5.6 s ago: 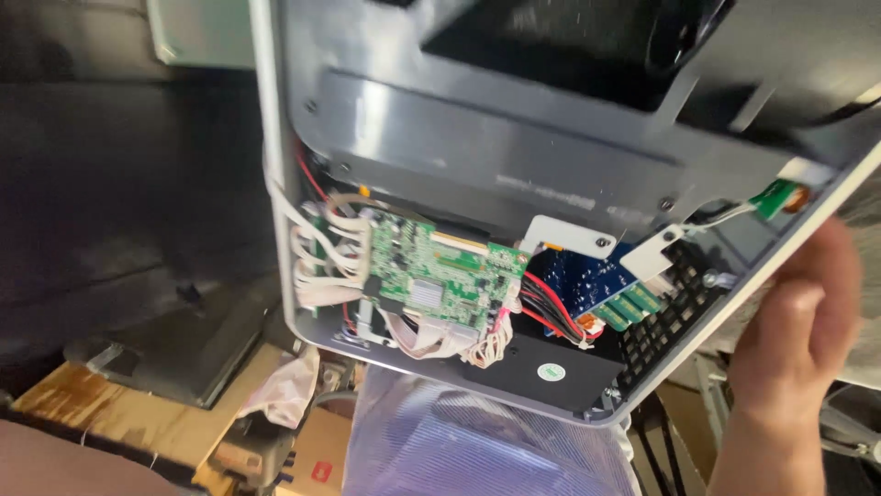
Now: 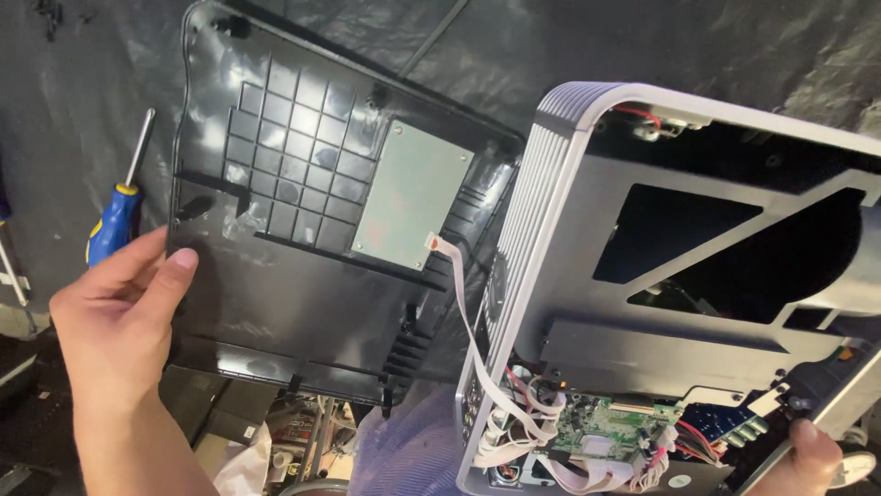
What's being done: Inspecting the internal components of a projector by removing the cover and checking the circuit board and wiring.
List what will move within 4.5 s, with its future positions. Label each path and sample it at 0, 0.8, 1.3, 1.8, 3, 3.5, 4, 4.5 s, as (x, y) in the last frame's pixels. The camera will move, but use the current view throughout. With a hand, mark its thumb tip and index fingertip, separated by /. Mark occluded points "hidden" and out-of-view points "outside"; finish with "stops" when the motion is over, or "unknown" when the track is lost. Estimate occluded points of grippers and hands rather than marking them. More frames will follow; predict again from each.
open projector with white rim: hidden (690, 303) (693, 283) (693, 284) (696, 281) (694, 281) (691, 280) (704, 310)
black plastic projector cover: (330, 214) (331, 235) stops
left hand: (186, 257)/(162, 229) outside/(519, 382) outside/(517, 384) outside/(564, 435) outside/(546, 382) outside/(539, 380) (564, 480)/(531, 401) outside/(540, 384)

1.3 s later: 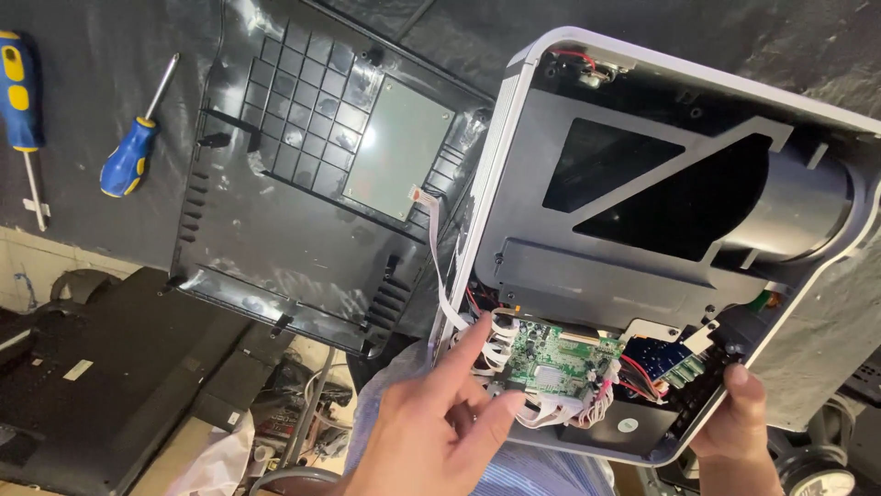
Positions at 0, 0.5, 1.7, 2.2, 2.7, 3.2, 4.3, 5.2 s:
left hand: (513, 404)/(486, 313) (533, 426)/(524, 354) (554, 449)/(513, 313) (537, 427)/(508, 315) (523, 399)/(498, 328) (542, 428)/(509, 321) (467, 337)/(473, 314) (533, 383)/(503, 306)
right hand: (731, 365)/(680, 323) (731, 365)/(682, 319) (738, 364)/(690, 319) (735, 366)/(690, 320) (734, 364)/(685, 317) (761, 395)/(778, 352) outside/(809, 433) (771, 444)/(722, 411)

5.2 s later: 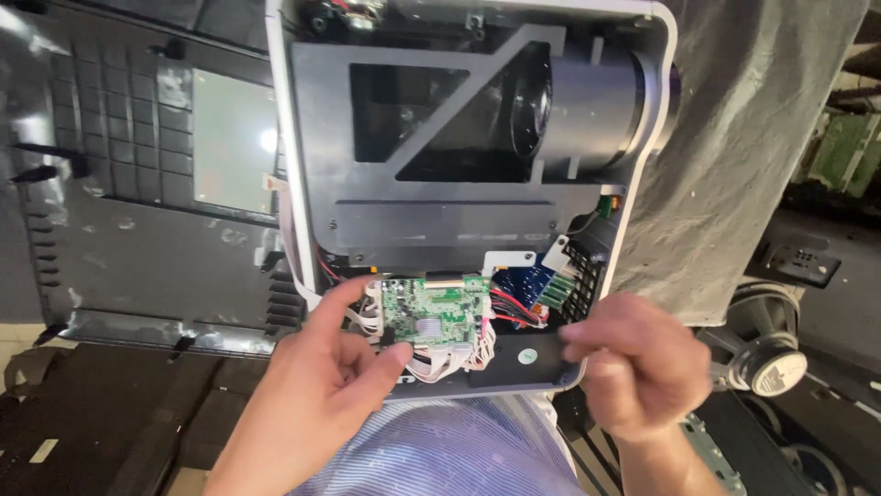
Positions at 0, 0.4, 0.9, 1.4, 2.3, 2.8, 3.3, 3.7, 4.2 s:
open projector with white rim: (461, 186) (461, 186) (461, 186) (461, 186) (461, 186) (461, 186) (439, 187) (440, 187) (464, 178)
left hand: (404, 352)/(377, 285) (396, 367)/(392, 289) (389, 384)/(386, 278) (390, 371)/(387, 277) (413, 370)/(380, 300) (357, 369)/(332, 308) (306, 378)/(297, 351) (305, 361)/(290, 335) (426, 339)/(375, 292)
right hand: (592, 353)/(565, 334) (396, 342)/(385, 293) (370, 318)/(367, 294) (388, 319)/(394, 282) (418, 324)/(395, 294) (389, 326)/(361, 288) (393, 319)/(384, 294) (400, 322)/(384, 295) (388, 322)/(384, 297)

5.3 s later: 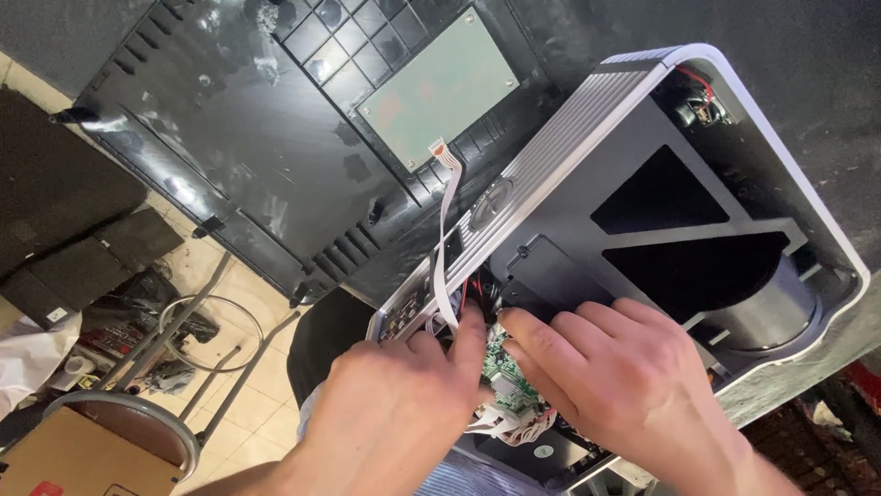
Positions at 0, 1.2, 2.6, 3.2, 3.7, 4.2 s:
open projector with white rim: (626, 262) (614, 264) (619, 268) (612, 269) (595, 264) (591, 261)
left hand: (489, 397)/(466, 310) (384, 354)/(374, 338) (387, 367)/(376, 337) (376, 347)/(377, 314) (326, 324)/(429, 259) (271, 335)/(412, 264)
right hand: (514, 346)/(518, 323) (507, 354)/(503, 332) (469, 397)/(479, 296) (467, 398)/(474, 295) (481, 391)/(488, 301) (484, 390)/(499, 306)

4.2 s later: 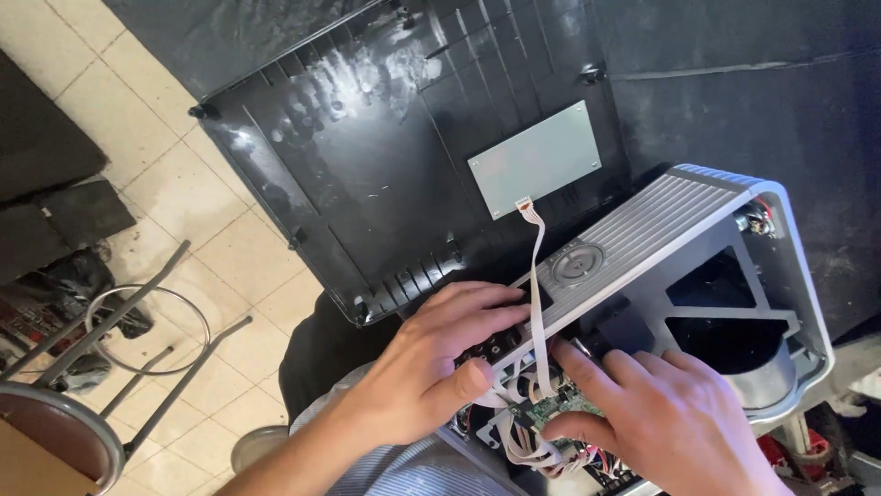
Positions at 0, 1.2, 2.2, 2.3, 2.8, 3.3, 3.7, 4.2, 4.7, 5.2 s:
open projector with white rim: (647, 324) (650, 327) (637, 312) (635, 310) (634, 305) (634, 299) (638, 302) (641, 305) (638, 305) (645, 308)
left hand: (481, 371)/(530, 311) (552, 364)/(542, 304) (519, 339)/(530, 294) (518, 338)/(528, 293) (521, 343)/(532, 294) (527, 340)/(539, 291) (527, 346)/(538, 293) stops
right hand: (545, 428)/(566, 352) (525, 440)/(571, 345) (568, 449)/(581, 347) (566, 447)/(583, 347) (567, 440)/(582, 345) (563, 424)/(588, 340) (561, 427)/(590, 345) stops

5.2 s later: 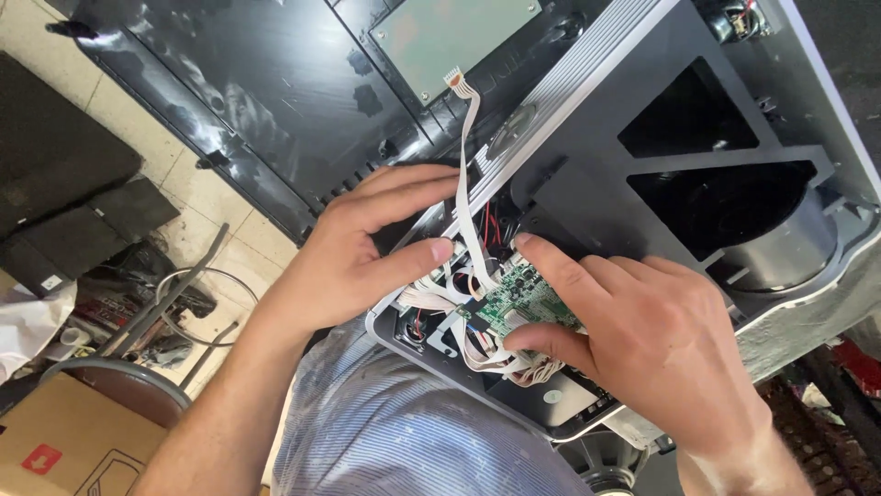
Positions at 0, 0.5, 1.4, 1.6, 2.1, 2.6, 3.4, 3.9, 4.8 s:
open projector with white rim: (626, 200) (631, 209) (635, 230) (635, 230) (635, 230) (635, 230) (631, 244) (629, 242) (638, 241)
left hand: (449, 246)/(465, 182) (406, 249)/(416, 205) (242, 231)/(276, 208) (228, 225)/(259, 201) (267, 235)/(291, 212) (383, 274)/(392, 266) (411, 310)/(416, 285) (400, 303)/(412, 280) (422, 320)/(424, 283)
right hand: (505, 338)/(527, 245) (503, 328)/(535, 242) (479, 261)/(491, 270) (496, 266)/(499, 264) (598, 312)/(606, 294) (644, 357)/(651, 344) (660, 379)/(665, 365) (651, 376)/(659, 363) (504, 381)/(516, 368)

